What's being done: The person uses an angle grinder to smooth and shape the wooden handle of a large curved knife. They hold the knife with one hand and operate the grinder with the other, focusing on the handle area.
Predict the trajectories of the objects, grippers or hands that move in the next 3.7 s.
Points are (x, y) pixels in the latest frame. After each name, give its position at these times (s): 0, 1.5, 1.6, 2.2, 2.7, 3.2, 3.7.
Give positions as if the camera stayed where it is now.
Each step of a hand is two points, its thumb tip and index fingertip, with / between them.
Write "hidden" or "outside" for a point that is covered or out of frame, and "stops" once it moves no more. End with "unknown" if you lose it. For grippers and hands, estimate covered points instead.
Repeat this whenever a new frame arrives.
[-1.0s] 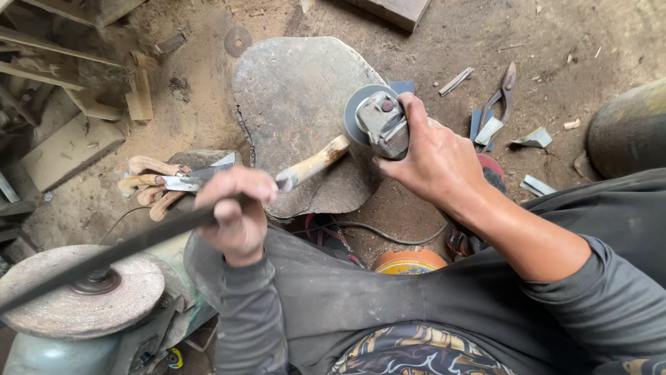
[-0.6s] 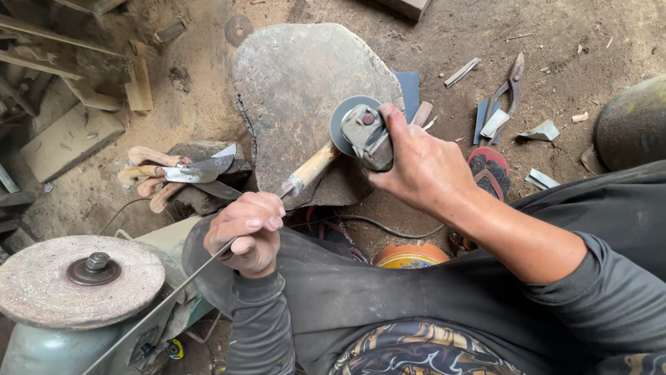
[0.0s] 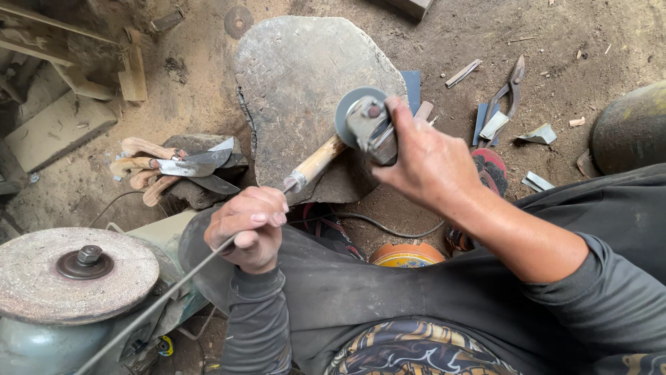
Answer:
left hand: (247, 247)/(264, 220) (227, 240)/(249, 220) (232, 242)/(252, 219) (239, 246)/(256, 223) (228, 242)/(249, 221) (244, 242)/(261, 219) (296, 191)/(302, 177)
right hand: (376, 169)/(394, 97) (375, 166)/(397, 97) (376, 172)/(394, 101) (376, 169)/(393, 97) (371, 173)/(389, 100) (370, 180)/(382, 105) (376, 177)/(391, 100)

